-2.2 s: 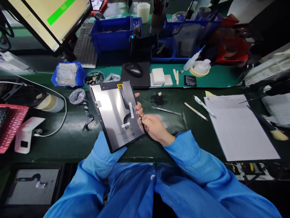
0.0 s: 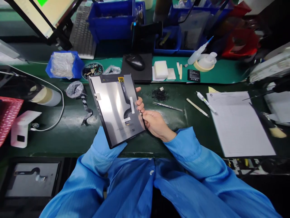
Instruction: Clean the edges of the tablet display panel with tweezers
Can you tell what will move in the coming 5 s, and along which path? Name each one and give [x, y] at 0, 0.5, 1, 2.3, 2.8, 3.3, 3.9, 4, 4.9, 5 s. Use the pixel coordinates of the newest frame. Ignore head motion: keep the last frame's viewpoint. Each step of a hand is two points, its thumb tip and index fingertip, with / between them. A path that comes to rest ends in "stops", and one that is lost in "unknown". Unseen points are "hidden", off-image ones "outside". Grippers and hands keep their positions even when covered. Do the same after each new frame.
tablet display panel: [117, 110] [116, 110] [117, 108] [115, 104] [116, 104] [117, 103] stops
metal tweezers: [168, 107] [168, 107] [168, 107] [149, 117] [149, 118] stops
left hand: [127, 95]/[139, 87] [127, 94]/[139, 88] [128, 94]/[138, 88] [126, 94]/[140, 92] [127, 95]/[141, 93] [130, 96]/[143, 93] unknown
right hand: [142, 118]/[146, 121] [141, 117]/[146, 120] [141, 116]/[145, 121] [145, 118]/[141, 116] [145, 119]/[141, 118] stops

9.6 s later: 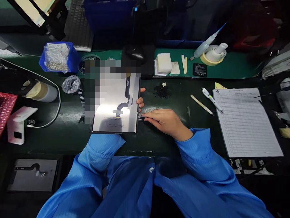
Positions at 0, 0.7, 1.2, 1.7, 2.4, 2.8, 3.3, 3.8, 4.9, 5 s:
left hand: [132, 90]/[144, 90] [134, 93]/[144, 91] [131, 92]/[144, 91] [129, 91]/[143, 90] [130, 91]/[142, 88] [128, 90]/[141, 87] [127, 88]/[141, 88] [126, 87]/[141, 89] [126, 89]/[140, 87] [127, 89]/[140, 86]

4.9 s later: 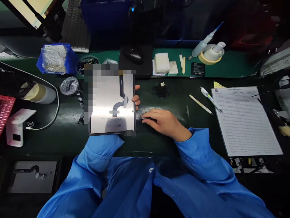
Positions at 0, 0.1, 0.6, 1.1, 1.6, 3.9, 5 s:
tablet display panel: [112, 101] [113, 101] [113, 100] [112, 101] [112, 102] hidden [108, 107]
left hand: [124, 89]/[138, 87] [125, 90]/[138, 87] [121, 88]/[138, 87] [119, 85]/[137, 87] [121, 88]/[137, 86] unknown

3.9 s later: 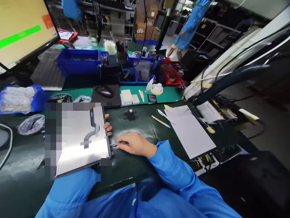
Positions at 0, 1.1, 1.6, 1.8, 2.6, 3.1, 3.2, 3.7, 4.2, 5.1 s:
tablet display panel: hidden [81, 140] [82, 137] [83, 136] [85, 133] stops

